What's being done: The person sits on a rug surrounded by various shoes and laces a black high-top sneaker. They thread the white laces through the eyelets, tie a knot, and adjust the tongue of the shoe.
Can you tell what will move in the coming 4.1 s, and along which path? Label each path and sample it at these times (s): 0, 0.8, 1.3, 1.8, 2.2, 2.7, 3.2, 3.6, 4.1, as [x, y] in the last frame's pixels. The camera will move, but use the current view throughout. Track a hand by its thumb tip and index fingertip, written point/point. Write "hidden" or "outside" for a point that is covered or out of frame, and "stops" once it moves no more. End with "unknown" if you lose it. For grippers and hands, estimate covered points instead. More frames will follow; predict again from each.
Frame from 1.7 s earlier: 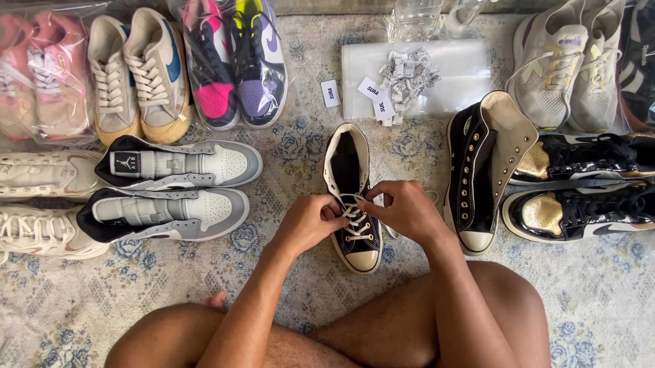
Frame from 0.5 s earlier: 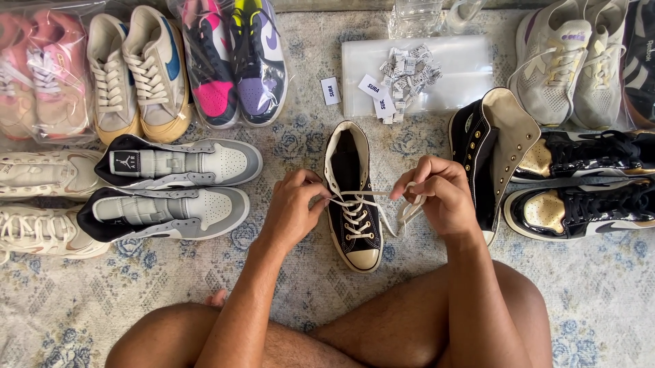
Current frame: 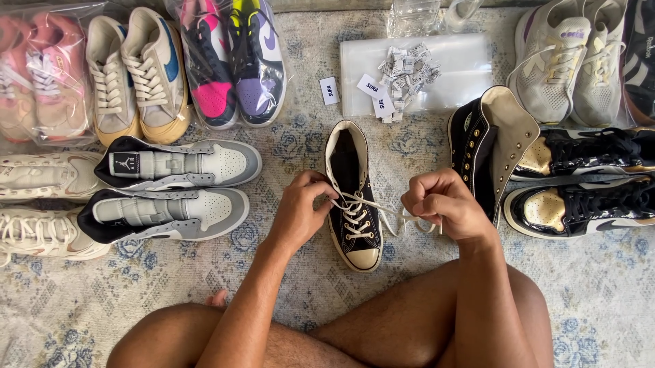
white shoelace: [366, 210] [374, 206] [378, 199] [383, 196] [387, 196] [360, 214] [354, 221] [353, 217] [350, 222]
left hand: [329, 206]/[334, 199] [322, 198]/[328, 201] [329, 201]/[334, 198] [327, 203]/[332, 193] [339, 197]/[333, 199] [349, 203]/[345, 224] [333, 203]/[338, 212] [339, 207]/[342, 214] [339, 203]/[344, 210]
right hand: [416, 212]/[426, 216] [433, 193]/[441, 200] [467, 174]/[473, 183] [492, 169]/[495, 175] [512, 169]/[510, 180] [330, 306]/[344, 297] [335, 224]/[340, 227] [363, 207]/[368, 203] [354, 209]/[358, 212]

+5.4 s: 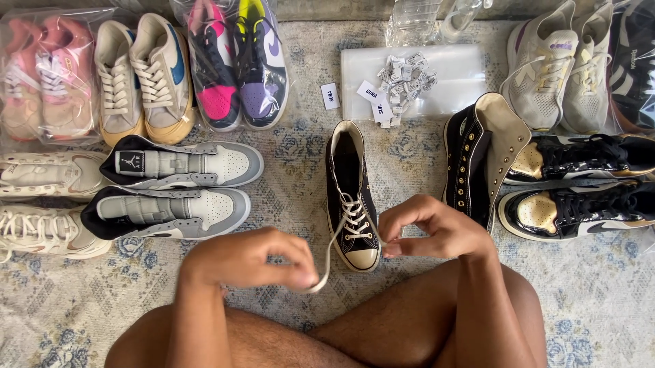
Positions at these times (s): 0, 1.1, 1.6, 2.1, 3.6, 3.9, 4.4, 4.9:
left hand: [311, 280]/[310, 288] [344, 243]/[341, 248] [343, 250]/[337, 261] [344, 258]/[341, 261] [343, 235]/[344, 240] [344, 228]/[343, 234] [343, 229]/[342, 230] [343, 228]/[343, 227]
right hand: [387, 248]/[382, 257] [356, 253]/[361, 251] [353, 264]/[355, 264] [353, 274]/[356, 270] [347, 273]/[354, 274] [344, 260]/[357, 247] [344, 257]/[353, 250] [345, 253]/[352, 251]

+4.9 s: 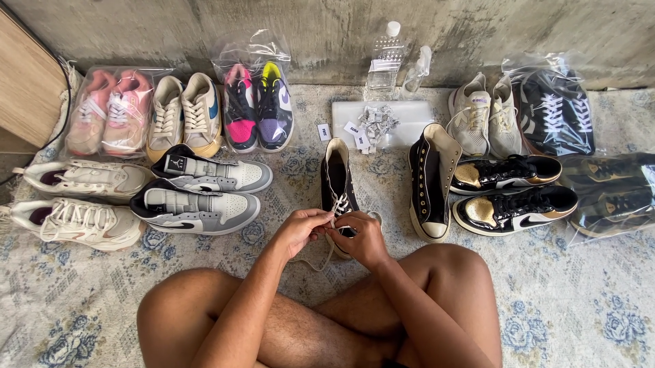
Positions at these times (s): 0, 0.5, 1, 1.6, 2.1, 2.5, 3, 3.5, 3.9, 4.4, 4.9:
white shoelace: [339, 213] [339, 209] [335, 207] [332, 207] [330, 208] [333, 208] [330, 203] [341, 206] [338, 208] [324, 206] [318, 206]
left hand: [331, 215]/[331, 217] [331, 209]/[330, 211] [321, 201]/[322, 205] [310, 201]/[312, 205] [307, 202]/[309, 207] [306, 198]/[304, 205] [309, 193]/[312, 189] [338, 224]/[342, 214] [326, 209]/[335, 203] [303, 191]/[307, 188] [292, 184]/[295, 180]
right hand: [332, 232]/[337, 230] [328, 228]/[331, 232] [331, 229]/[331, 237] [344, 220]/[341, 229] [351, 220]/[348, 230] [361, 216]/[360, 227] [351, 213]/[348, 222] [346, 218]/[345, 228] [343, 217]/[339, 226] [337, 221]/[333, 229] [333, 225]/[330, 231]

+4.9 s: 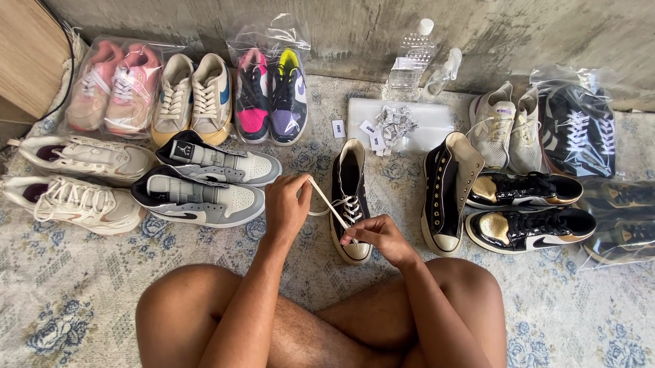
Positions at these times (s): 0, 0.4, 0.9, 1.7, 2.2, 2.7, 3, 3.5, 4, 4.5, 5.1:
white shoelace: [335, 209] [334, 209] [336, 211] [336, 217] [350, 214] stops
left hand: [307, 183]/[311, 178] [304, 184]/[307, 180] [305, 194]/[309, 191] [299, 211]/[303, 188] [347, 243]/[351, 233] [344, 232]/[345, 225] [340, 233]/[340, 224] [341, 229]/[341, 224] [339, 231]/[341, 224] [342, 226]/[345, 222] [342, 225]/[345, 218]
right hand: [350, 231]/[346, 237] [348, 229]/[344, 237] [351, 223]/[352, 238] [350, 222]/[354, 241] [348, 225]/[353, 243] [353, 220]/[350, 231] [356, 221]/[350, 222] [352, 227]/[350, 222] [352, 229]/[350, 225] [353, 227]/[351, 220] [354, 225]/[354, 214]

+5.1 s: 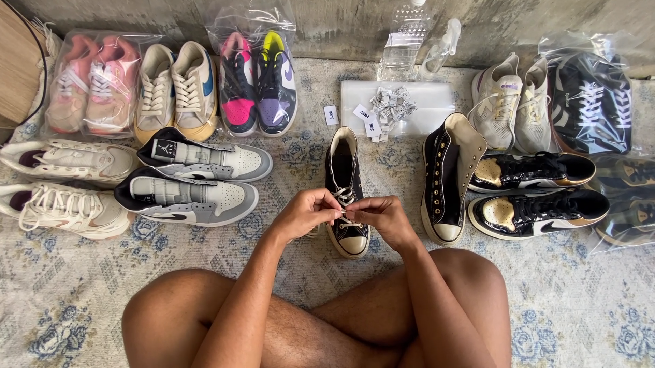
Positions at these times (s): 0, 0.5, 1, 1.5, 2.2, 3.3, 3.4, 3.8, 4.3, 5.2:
white shoelace: [345, 208] [346, 207] [345, 208] [347, 210] [358, 218] [349, 216] [349, 216] [349, 220] [346, 222] [351, 224]
left hand: [336, 217]/[340, 209] [338, 213]/[341, 203] [338, 209]/[343, 208] [341, 212]/[345, 207] [350, 263]/[351, 253] [350, 220]/[349, 223] [352, 224]/[352, 226] [345, 230]/[342, 231] [350, 216]/[337, 217] [352, 215]/[337, 219]
right hand: [350, 217]/[349, 206] [351, 213]/[350, 202] [352, 208]/[347, 202] [358, 207]/[356, 199] [415, 187]/[415, 181] [350, 206]/[351, 215] [352, 208]/[350, 213] [358, 207]/[353, 208] [356, 208]/[351, 210] [364, 211]/[360, 219]

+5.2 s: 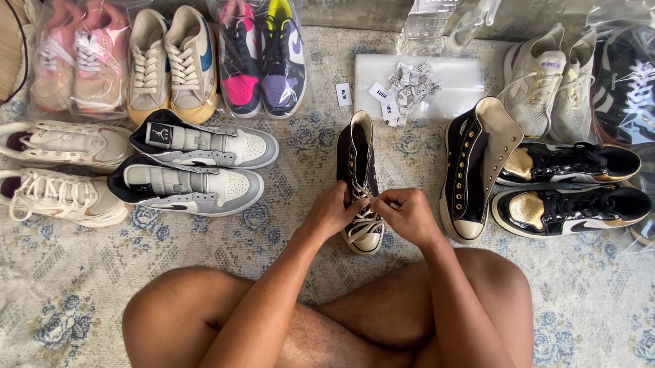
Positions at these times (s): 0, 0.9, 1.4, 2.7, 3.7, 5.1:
white shoelace: [363, 211] [341, 195] [360, 205] stops
left hand: [364, 200]/[348, 204] [320, 175]/[319, 185] [361, 175]/[339, 170] [338, 171]/[334, 182] [354, 158]/[355, 156] [352, 156]/[354, 160]
right hand: [379, 203]/[374, 211] [323, 260]/[327, 248] [370, 180]/[377, 176] [380, 171]/[379, 175] [376, 172]/[378, 177] [371, 159]/[372, 154]

